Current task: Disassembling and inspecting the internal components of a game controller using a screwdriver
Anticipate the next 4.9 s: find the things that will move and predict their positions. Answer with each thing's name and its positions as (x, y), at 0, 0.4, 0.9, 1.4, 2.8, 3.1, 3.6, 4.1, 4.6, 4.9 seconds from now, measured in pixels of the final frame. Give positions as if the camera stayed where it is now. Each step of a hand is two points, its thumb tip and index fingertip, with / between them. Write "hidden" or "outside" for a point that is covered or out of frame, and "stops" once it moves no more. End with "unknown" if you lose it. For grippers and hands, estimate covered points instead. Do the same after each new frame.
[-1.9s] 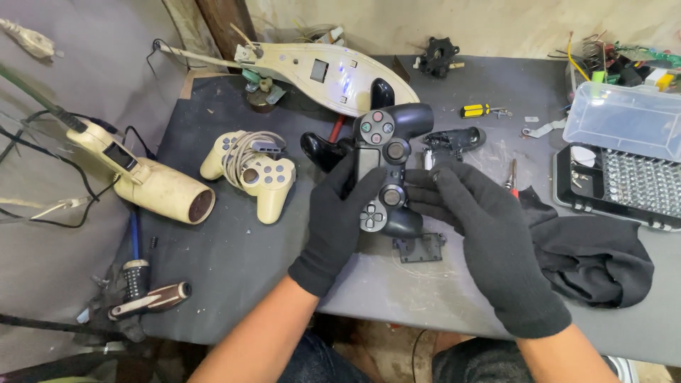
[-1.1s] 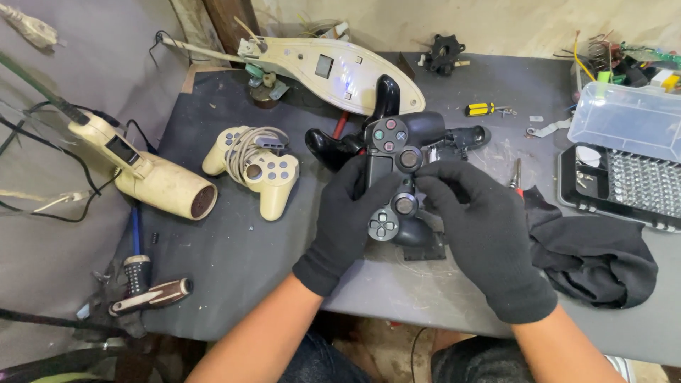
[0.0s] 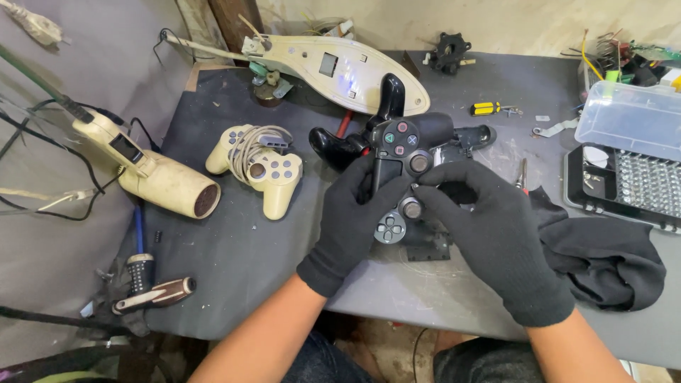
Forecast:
black game controller front half: (404, 181) (404, 181) (404, 180) (404, 181) (402, 191) (403, 200) (407, 204) (417, 206) stops
left hand: (404, 181)/(399, 156) (403, 181)/(397, 157) (401, 180)/(396, 156) (407, 188)/(398, 158) (392, 183)/(398, 163) (392, 192)/(407, 163) (400, 196)/(410, 172) (400, 205)/(411, 182) (401, 197)/(410, 178) (400, 194)/(410, 176)
right hand: (421, 193)/(423, 185) (424, 195)/(422, 186) (422, 190)/(423, 187) (421, 193)/(422, 190) (417, 206)/(407, 193) (435, 215)/(408, 199) (420, 203)/(410, 191) (417, 200)/(409, 190) (444, 182)/(446, 166) (434, 184)/(458, 148)

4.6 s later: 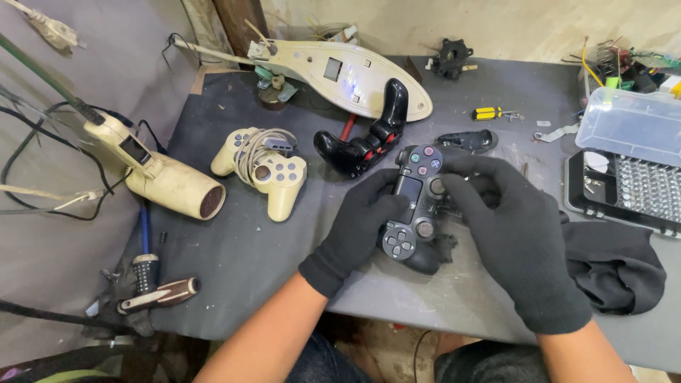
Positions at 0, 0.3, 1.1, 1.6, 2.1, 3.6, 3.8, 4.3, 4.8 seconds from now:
left hand: (405, 200)/(414, 181) (404, 197)/(414, 179) (416, 189)/(421, 186) (414, 204)/(420, 184) (415, 202)/(422, 189) (410, 207)/(412, 180) (410, 204)/(411, 179) (409, 200)/(409, 176) (407, 198)/(410, 178)
right hand: (448, 185)/(450, 170) (438, 187)/(462, 151) (435, 188)/(431, 169) (431, 191)/(440, 174) (426, 190)/(438, 163) (438, 188)/(434, 162) (436, 202)/(433, 157) (433, 200)/(430, 152) (433, 199)/(429, 162)

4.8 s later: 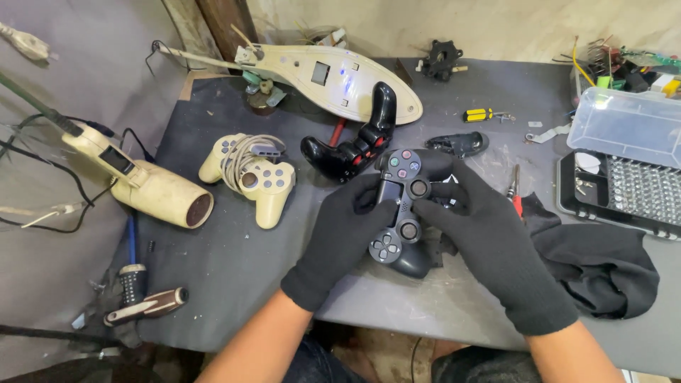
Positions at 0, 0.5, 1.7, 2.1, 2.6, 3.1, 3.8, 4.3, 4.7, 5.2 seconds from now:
left hand: (392, 203)/(396, 182) (389, 193)/(395, 181) (390, 200)/(390, 180) (391, 202)/(392, 181) (387, 196)/(384, 177) (388, 198)/(385, 173) (393, 200)/(390, 173) (391, 207)/(404, 183) (378, 201)/(395, 186) (391, 207)/(406, 197)
right hand: (418, 204)/(414, 166) (415, 206)/(410, 169) (411, 209)/(412, 170) (415, 215)/(410, 175) (421, 208)/(419, 232) (417, 210)/(414, 231) (419, 211)/(411, 227) (421, 231)/(408, 225) (412, 215)/(398, 220) (420, 213)/(412, 223)

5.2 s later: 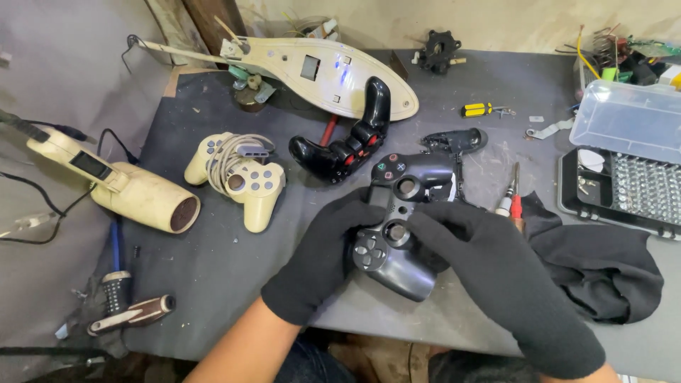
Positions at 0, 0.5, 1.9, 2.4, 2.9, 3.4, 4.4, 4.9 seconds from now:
black game controller front half: (394, 215) (402, 219) (416, 202) (383, 208) (372, 220) (381, 217) (381, 230) (380, 230)
left hand: (381, 212)/(398, 200) (388, 218)/(395, 201) (404, 186)/(418, 184) (362, 189)/(378, 187) (353, 229)/(362, 198) (370, 197)/(393, 187) (378, 211)/(381, 217) (376, 211)/(379, 216)
right hand: (412, 219)/(404, 229) (409, 225)/(412, 242) (449, 203)/(426, 218) (416, 231)/(400, 211) (418, 243)/(411, 218) (424, 233)/(408, 231) (409, 242)/(408, 273) (411, 250)/(402, 248)

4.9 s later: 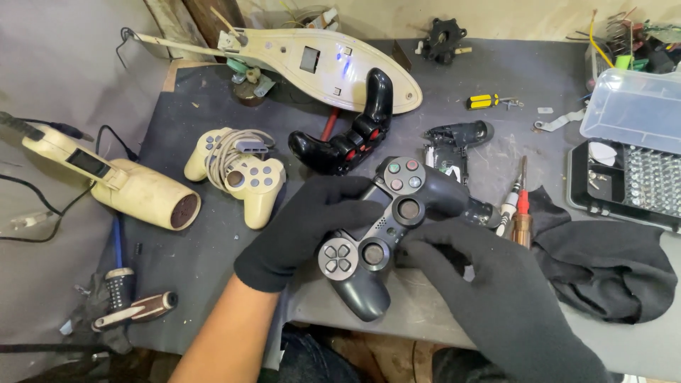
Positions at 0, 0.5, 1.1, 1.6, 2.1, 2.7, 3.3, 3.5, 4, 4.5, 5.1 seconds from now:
black game controller front half: (384, 228) (386, 180) (390, 181) (391, 179) (381, 174) (375, 168) (379, 170) (379, 176) (408, 194) stops
left hand: (380, 208)/(383, 214) (374, 184)/(378, 164) (380, 197)/(371, 162) (386, 190)/(379, 174) (376, 181)/(378, 166) (366, 174)/(368, 157) (367, 174)/(371, 157) (372, 178)/(374, 164) (398, 196)/(401, 180) (396, 195)/(401, 175) (402, 204)/(402, 191)
right hand: (416, 249)/(407, 246) (402, 251)/(409, 201) (396, 259)/(437, 186) (419, 239)/(437, 176) (436, 219)/(448, 170) (379, 269)/(367, 248) (381, 261)/(374, 259) (401, 259)/(392, 259) (417, 208)/(411, 197) (413, 207)/(405, 202) (412, 214)/(403, 210)

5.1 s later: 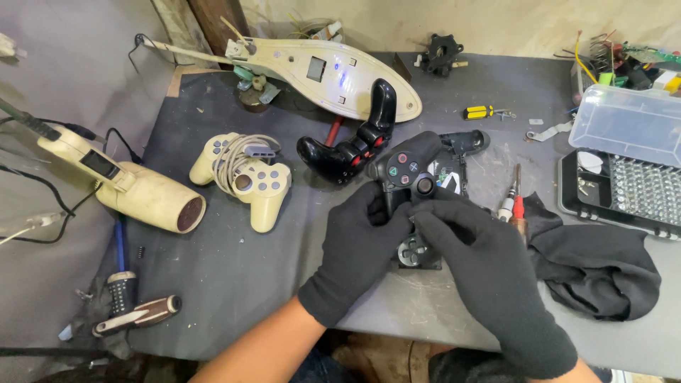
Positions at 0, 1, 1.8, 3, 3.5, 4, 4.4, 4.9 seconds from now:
black game controller front half: (413, 202) (418, 206) (416, 203) (413, 202) (413, 205) (417, 211) (422, 214) (412, 210)
right hand: (419, 217)/(409, 214) (427, 209)/(419, 202) (416, 208)/(411, 201) (415, 204)/(413, 193) (440, 203)/(439, 172) (437, 209)/(436, 177) (444, 212)/(441, 193) (439, 217)/(431, 192)

